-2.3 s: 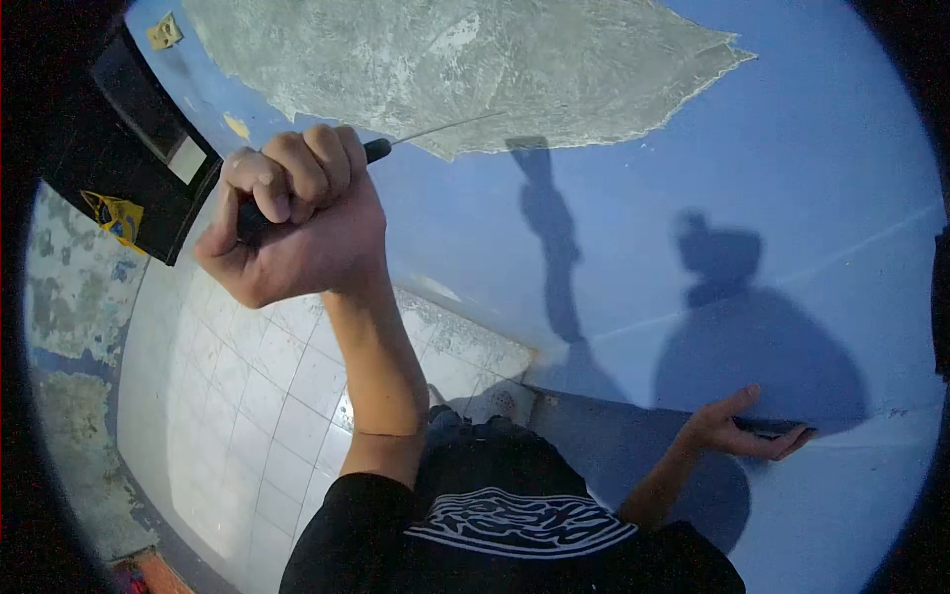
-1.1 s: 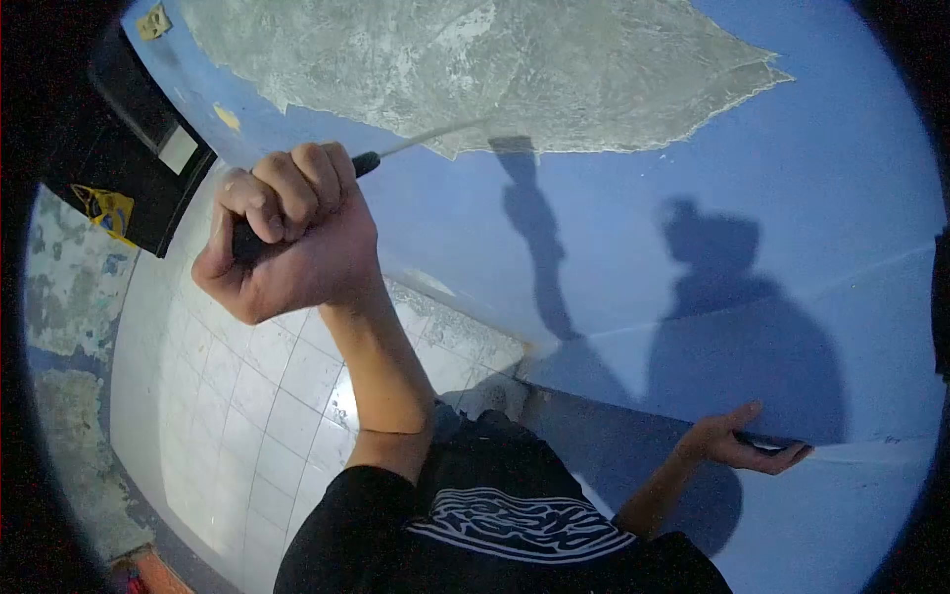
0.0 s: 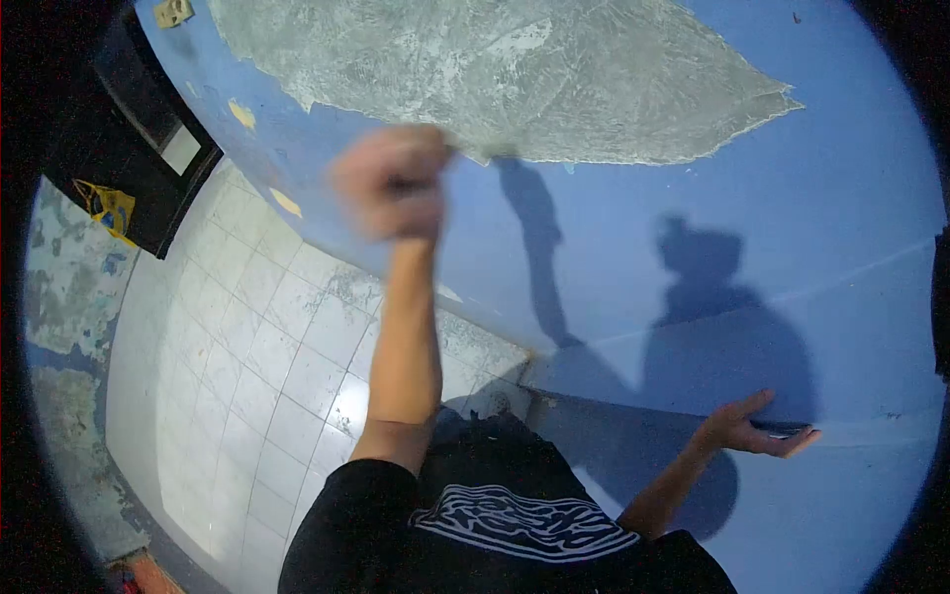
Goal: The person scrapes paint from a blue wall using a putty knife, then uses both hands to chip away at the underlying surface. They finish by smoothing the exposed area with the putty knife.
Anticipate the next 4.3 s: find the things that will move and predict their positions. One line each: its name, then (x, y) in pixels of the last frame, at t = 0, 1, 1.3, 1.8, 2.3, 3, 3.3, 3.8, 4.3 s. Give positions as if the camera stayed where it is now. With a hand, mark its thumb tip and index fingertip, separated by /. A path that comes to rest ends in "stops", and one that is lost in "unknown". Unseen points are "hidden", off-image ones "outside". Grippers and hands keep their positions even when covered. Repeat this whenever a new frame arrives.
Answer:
putty knife with black handle: (448, 153) (415, 151) (435, 177) (467, 374) (432, 364) (391, 167) (444, 124) (448, 197) (477, 164)
left hand: (328, 205)/(377, 192) (381, 153)/(402, 186) (364, 181)/(403, 203) (430, 327)/(427, 343) (413, 355)/(419, 349) (365, 183)/(373, 174) (410, 145)/(405, 137) (418, 199)/(414, 196) (438, 190)/(435, 189)
right hand: (773, 386)/(809, 427) (772, 380)/(809, 426) (772, 383)/(808, 425) (628, 372)/(657, 363) (434, 375)/(452, 361) (470, 242)/(494, 213) (470, 287)/(493, 267) (454, 380)/(470, 365) (476, 462)/(486, 458)

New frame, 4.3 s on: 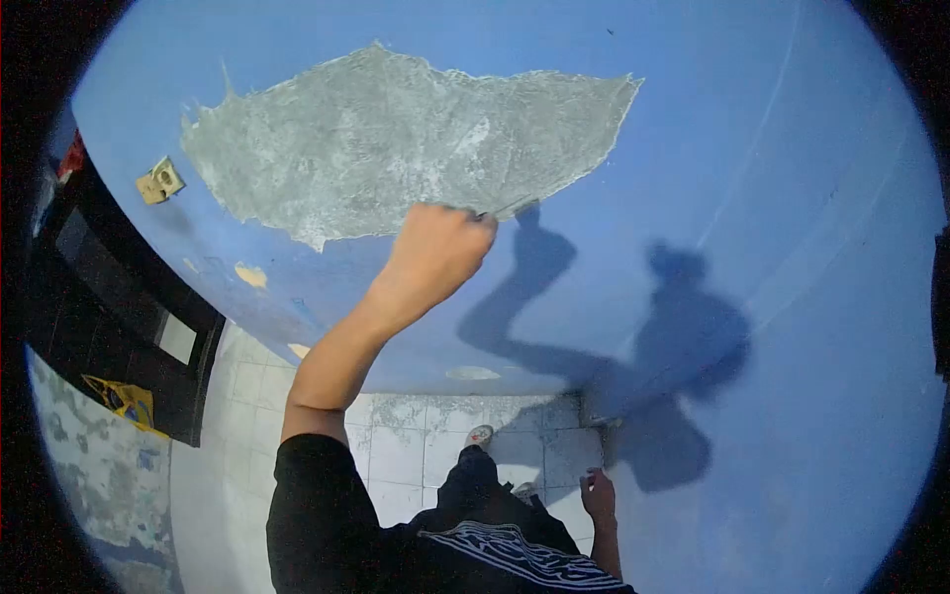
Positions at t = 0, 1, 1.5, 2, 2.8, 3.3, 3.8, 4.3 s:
putty knife with black handle: (493, 217) (525, 231) (498, 179) (538, 202) (551, 190) (555, 196) (556, 242) (545, 161)
left hand: (477, 242)/(474, 243) (503, 241)/(499, 240) (493, 193)/(480, 196) (511, 210)/(505, 209) (524, 188)/(517, 189) (545, 186)/(529, 184) (536, 231)/(532, 228) (534, 164)/(510, 168)
right hand: (582, 478)/(588, 472) (563, 485)/(569, 478) (575, 495)/(581, 491) (577, 495)/(583, 491) (574, 505)/(580, 503) (575, 495)/(578, 495) (569, 504)/(574, 503) (578, 529)/(580, 531)

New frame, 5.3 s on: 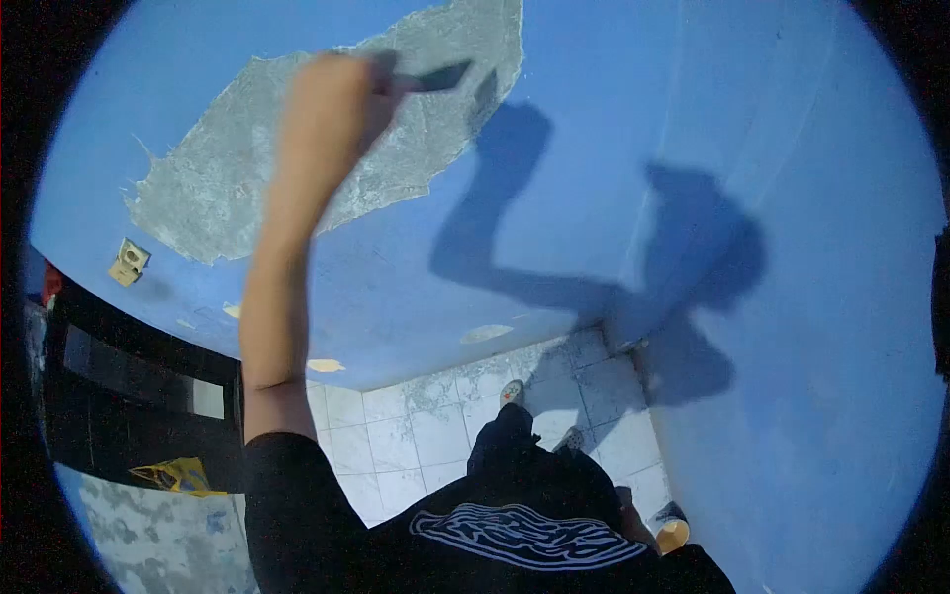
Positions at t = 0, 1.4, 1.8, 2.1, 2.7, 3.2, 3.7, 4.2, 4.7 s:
putty knife with black handle: (413, 83) (478, 154) (490, 149) (426, 74) (496, 117) (448, 129) (397, 75) (412, 105) (413, 131)
left hand: (408, 79)/(384, 90) (476, 171)/(475, 167) (472, 147)/(467, 145) (404, 80)/(400, 85) (461, 128)/(462, 122) (442, 128)/(424, 126) (385, 76)/(365, 79) (409, 111)/(393, 113) (399, 138)/(390, 143)
right hand: (604, 473)/(608, 472) (895, 255)/(922, 245) (886, 233)/(909, 209) (886, 234)/(909, 211) (881, 224)/(908, 202) unknown

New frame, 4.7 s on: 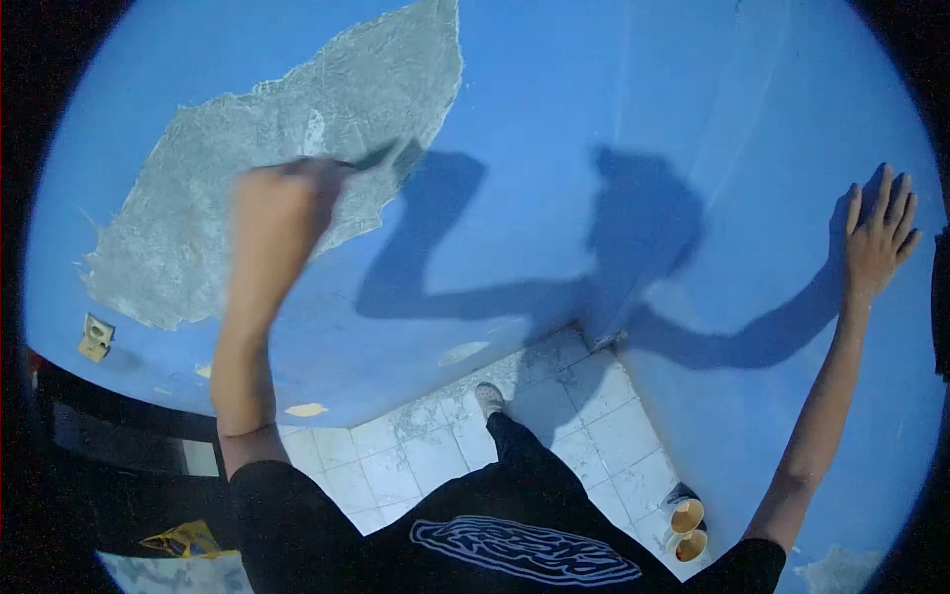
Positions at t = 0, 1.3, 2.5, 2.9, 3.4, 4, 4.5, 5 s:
putty knife with black handle: (353, 166) (360, 226) (371, 244) (380, 227) (346, 219) (440, 298) (476, 419) (399, 273)
left hand: (339, 176)/(330, 184) (338, 243)/(340, 237) (357, 266)/(361, 258) (361, 257)/(362, 251) (332, 230)/(335, 223) (431, 303)/(412, 292) (480, 435)/(489, 437) (387, 283)/(410, 287)
right hand: (862, 195)/(886, 169) (866, 195)/(886, 170) (865, 188)/(885, 165) (858, 189)/(882, 167) (865, 198)/(888, 176) (863, 201)/(885, 172) (668, 298)/(685, 277) (411, 221)/(402, 240)

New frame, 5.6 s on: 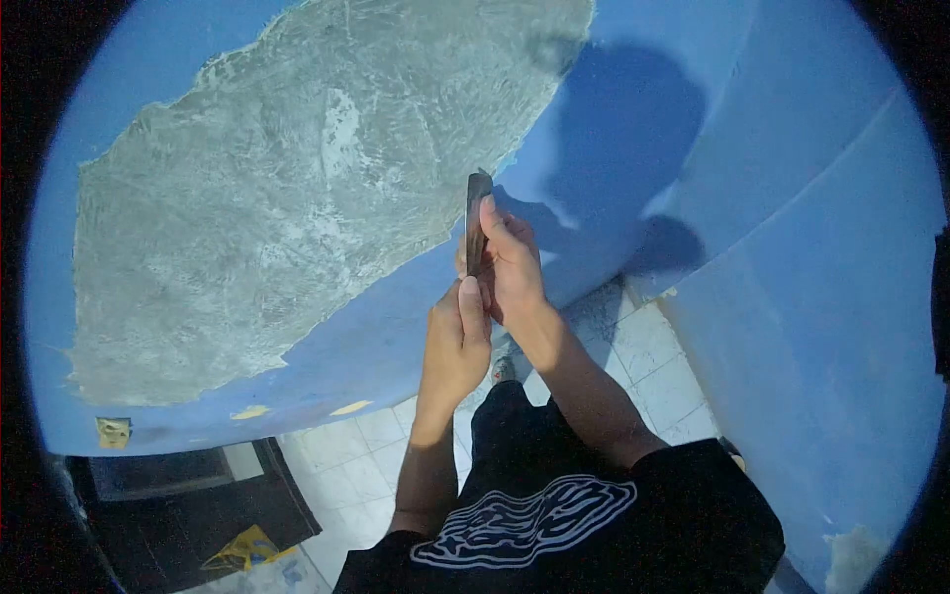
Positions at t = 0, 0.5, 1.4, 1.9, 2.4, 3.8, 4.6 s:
putty knife with black handle: (473, 260) (477, 251) (500, 238) (479, 272) (468, 262) (471, 266) (478, 263)
left hand: (468, 281)/(486, 315) (477, 270)/(495, 307) (497, 257)/(523, 288) (479, 311)/(458, 292) (457, 307)/(448, 311) (469, 326)/(447, 315) (478, 306)/(474, 337)
right hand: (494, 199)/(478, 235) (490, 194)/(483, 234) (513, 177)/(504, 211) (501, 189)/(483, 224) (491, 188)/(473, 217) (501, 175)/(484, 222) (510, 173)/(484, 212)

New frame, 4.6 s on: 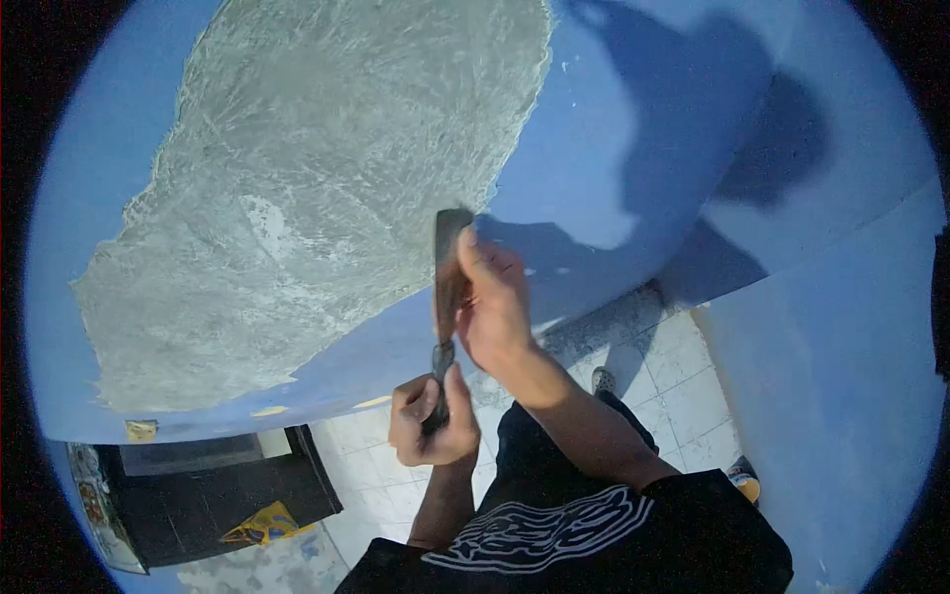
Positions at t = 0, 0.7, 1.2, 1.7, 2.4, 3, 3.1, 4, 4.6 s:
putty knife with black handle: (445, 327) (459, 324) (478, 290) (526, 334) (501, 393) (392, 412) (357, 411) (219, 408) (205, 387)
left hand: (450, 367)/(444, 396) (468, 364)/(451, 389) (476, 342)/(457, 354) (509, 405)/(555, 405) (481, 466)/(534, 454) (394, 445)/(412, 433) (363, 444)/(379, 422) (204, 433)/(209, 397) (206, 386)/(225, 435)
right hand: (481, 227)/(451, 272) (489, 219)/(468, 258) (516, 195)/(490, 225) (550, 428)/(520, 395) (511, 445)/(494, 427) (476, 438)/(465, 400) (414, 479)/(374, 468) (186, 405)/(201, 342) (176, 383)/(189, 344)

